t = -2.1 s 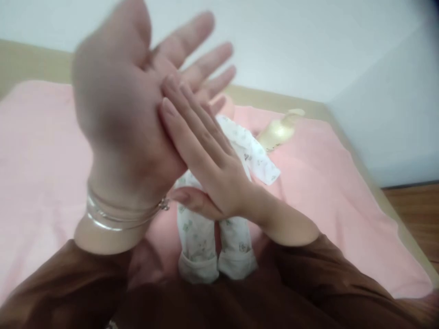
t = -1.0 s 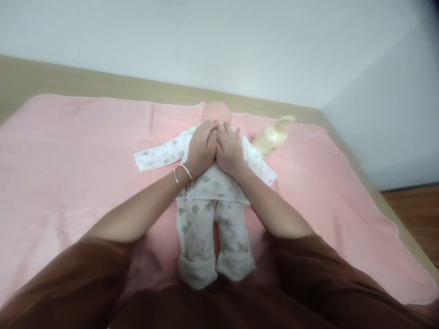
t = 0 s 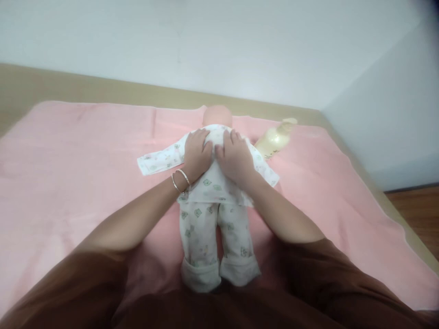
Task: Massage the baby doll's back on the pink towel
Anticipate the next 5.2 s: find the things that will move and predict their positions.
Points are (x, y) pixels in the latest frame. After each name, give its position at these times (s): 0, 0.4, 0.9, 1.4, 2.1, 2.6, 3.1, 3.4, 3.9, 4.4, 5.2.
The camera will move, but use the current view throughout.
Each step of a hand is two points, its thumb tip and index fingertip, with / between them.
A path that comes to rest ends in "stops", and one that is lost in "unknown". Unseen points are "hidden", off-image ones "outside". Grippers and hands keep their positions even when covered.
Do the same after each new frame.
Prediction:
left hand: (208, 142)/(212, 135) (208, 142)/(212, 134) (207, 142)/(211, 133) (205, 142)/(210, 133) (218, 148)/(216, 134) (215, 138)/(213, 133) (213, 137)/(212, 141) (219, 148)/(215, 147) (218, 136)/(210, 144) (217, 145)/(219, 146) (213, 145)/(213, 149)
right hand: (218, 147)/(223, 131) (217, 144)/(215, 128) (212, 153)/(211, 135) (210, 158)/(209, 139) (221, 138)/(225, 126) (217, 148)/(216, 133) (218, 151)/(219, 139) (222, 139)/(220, 138) (226, 156)/(220, 152) (219, 142)/(222, 129) (222, 140)/(223, 135)

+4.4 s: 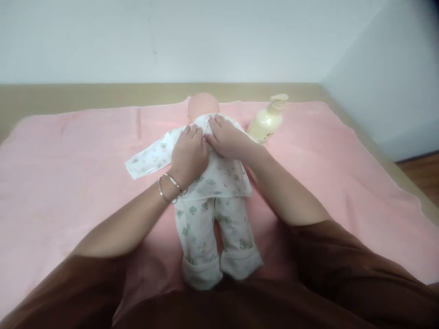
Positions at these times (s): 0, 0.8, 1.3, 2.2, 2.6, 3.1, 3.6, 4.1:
left hand: (204, 138)/(208, 139) (199, 138)/(202, 143) (198, 137)/(196, 127) (197, 137)/(201, 140) (200, 137)/(202, 137) (198, 135)/(199, 131) (197, 135)/(197, 126) (196, 135)/(196, 126)
right hand: (207, 135)/(209, 121) (209, 132)/(211, 127) (209, 135)/(210, 129) (207, 140)/(209, 131) (209, 131)/(209, 130) (205, 139)/(209, 126) (206, 134)/(208, 120) (205, 134)/(209, 120)

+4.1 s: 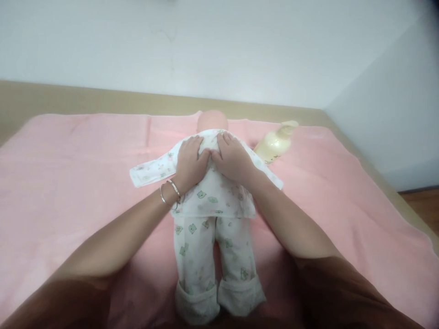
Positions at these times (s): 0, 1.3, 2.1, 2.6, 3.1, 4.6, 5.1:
left hand: (205, 149)/(204, 140) (207, 149)/(207, 152) (206, 149)/(206, 140) (208, 149)/(206, 139) (207, 150)/(206, 139) (212, 155)/(213, 143) unknown
right hand: (214, 149)/(218, 135) (218, 146)/(217, 149) (216, 154)/(214, 150) (217, 149)/(219, 137) (217, 149)/(218, 139) (218, 143)/(218, 140) (216, 153)/(215, 152)

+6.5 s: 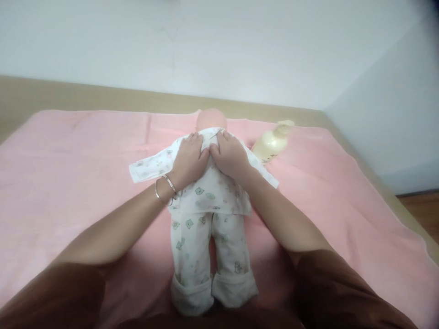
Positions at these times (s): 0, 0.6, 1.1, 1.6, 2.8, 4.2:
left hand: (205, 148)/(204, 139) (205, 149)/(204, 139) (206, 149)/(204, 138) (205, 149)/(205, 139) (206, 150)/(211, 151) (205, 148)/(202, 140)

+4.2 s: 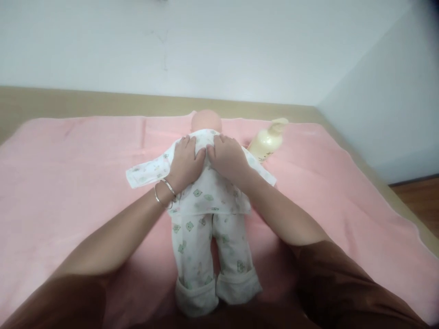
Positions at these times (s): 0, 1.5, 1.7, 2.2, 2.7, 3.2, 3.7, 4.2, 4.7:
left hand: (202, 149)/(198, 142) (198, 148)/(199, 141) (199, 148)/(200, 141) (201, 147)/(203, 150) unknown
right hand: (210, 145)/(214, 145) (205, 150)/(204, 140) (210, 148)/(203, 138) (207, 152)/(191, 142) (217, 135)/(209, 113) (262, 105)/(259, 116) (256, 99)/(260, 128) unknown

